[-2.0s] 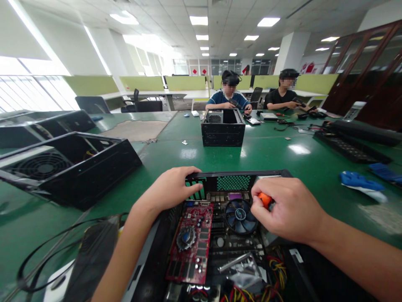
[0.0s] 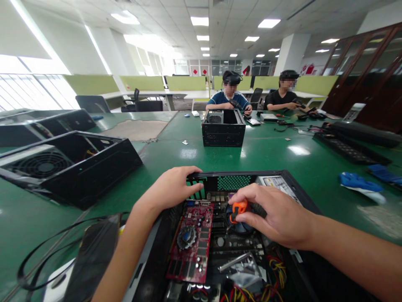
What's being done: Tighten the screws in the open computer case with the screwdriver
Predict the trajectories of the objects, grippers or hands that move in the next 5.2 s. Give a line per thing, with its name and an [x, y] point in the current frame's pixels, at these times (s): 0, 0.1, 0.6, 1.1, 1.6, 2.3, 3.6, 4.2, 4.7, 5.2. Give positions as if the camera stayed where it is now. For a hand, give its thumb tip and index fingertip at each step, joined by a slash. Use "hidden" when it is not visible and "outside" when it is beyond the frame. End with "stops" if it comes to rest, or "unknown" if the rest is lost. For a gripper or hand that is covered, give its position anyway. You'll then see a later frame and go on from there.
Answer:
orange and black screwdriver: [237, 211] [238, 210] [237, 208] [243, 208] [251, 203] [255, 204] [260, 207] [249, 198] [239, 210] [238, 210]
right hand: [239, 215]/[234, 205] [238, 214]/[234, 205] [240, 212]/[234, 204] [233, 217]/[240, 208] [254, 205]/[238, 200] [256, 207]/[246, 206] [240, 217]/[239, 200] [252, 202]/[240, 190] [243, 212]/[227, 204] [237, 215]/[225, 205]

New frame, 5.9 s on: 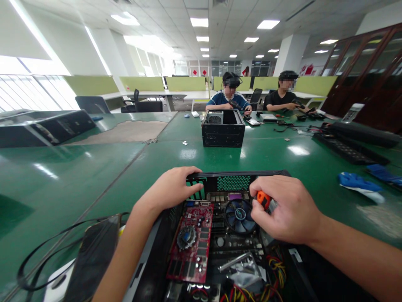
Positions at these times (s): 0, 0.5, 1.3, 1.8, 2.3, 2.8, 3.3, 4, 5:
orange and black screwdriver: [263, 200] [259, 202] [256, 203] [254, 205] [253, 206] [242, 211] [239, 212] [238, 215] [262, 205]
right hand: [242, 204]/[244, 191] [240, 207]/[239, 192] [240, 209]/[240, 196] [239, 213]/[237, 197] [236, 218]/[237, 202] [245, 217]/[233, 206] [242, 219]/[230, 208] [240, 220]/[227, 211] [256, 207]/[245, 206]

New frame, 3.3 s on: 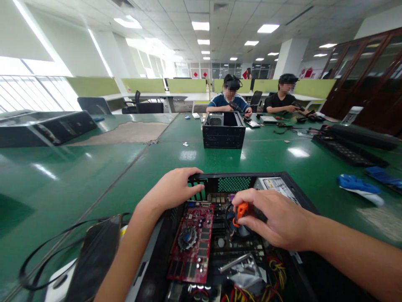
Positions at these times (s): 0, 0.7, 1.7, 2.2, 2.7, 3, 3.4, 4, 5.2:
orange and black screwdriver: [241, 212] [239, 215] [263, 205] [264, 203] [265, 204] [266, 205] [251, 202] [243, 213] [242, 208]
right hand: [243, 219]/[232, 208] [241, 220]/[228, 210] [257, 207]/[246, 206] [245, 215]/[241, 197] unknown

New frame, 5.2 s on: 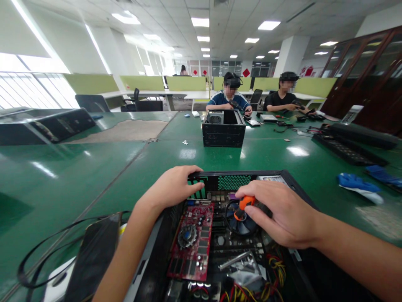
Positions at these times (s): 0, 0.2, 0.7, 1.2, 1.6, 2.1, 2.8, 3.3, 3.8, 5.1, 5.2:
orange and black screwdriver: [244, 206] [266, 198] [264, 196] [262, 198] [260, 199] [266, 205] [245, 209] [242, 211] [240, 212] [241, 211] [246, 210]
right hand: [251, 205]/[239, 202] [249, 202]/[251, 193] [247, 201]/[247, 186] [246, 203]/[244, 187] [246, 204]/[243, 188] [245, 209]/[242, 192] [249, 210]/[238, 204] [245, 212]/[236, 207] [246, 212]/[232, 205] [249, 214]/[230, 205] [253, 213]/[235, 204]

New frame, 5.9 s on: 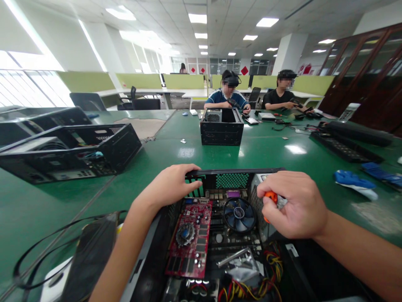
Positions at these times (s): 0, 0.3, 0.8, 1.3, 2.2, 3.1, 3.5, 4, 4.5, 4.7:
orange and black screwdriver: [269, 200] [266, 195] [265, 196] [266, 201] [245, 209] [244, 207] [239, 207] [243, 204] [264, 189] [263, 191]
right hand: [251, 204]/[247, 187] [248, 201]/[245, 186] [247, 202]/[244, 186] [245, 205]/[242, 189] [247, 211]/[239, 207] [241, 214]/[238, 205] [245, 209]/[232, 201] [254, 202]/[239, 199] [246, 192]/[246, 178] [246, 193]/[246, 178]

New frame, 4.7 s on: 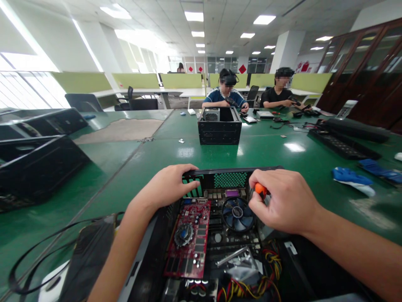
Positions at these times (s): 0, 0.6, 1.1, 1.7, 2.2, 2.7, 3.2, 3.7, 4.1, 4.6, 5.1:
orange and black screwdriver: [259, 190] [259, 190] [260, 191] [262, 201] [255, 197] [241, 209] [238, 212] [238, 211] [275, 194] [300, 213] [278, 202]
left hand: [198, 182]/[197, 172] [198, 182]/[197, 172] [198, 181]/[197, 172] [198, 182]/[197, 172] [199, 181]/[198, 171] [198, 182]/[197, 172] [198, 182]/[198, 172] [199, 181]/[198, 172] [199, 188]/[201, 176] [222, 194]/[213, 185] [234, 183]/[223, 181]
right hand: [242, 193]/[242, 178] [243, 193]/[243, 178] [243, 194]/[243, 179] [241, 202]/[238, 186] [239, 205]/[242, 190] [244, 215]/[238, 207] [241, 216]/[236, 209] [240, 215]/[234, 209] [280, 192]/[265, 185] [306, 210]/[294, 206] [283, 200]/[274, 197]

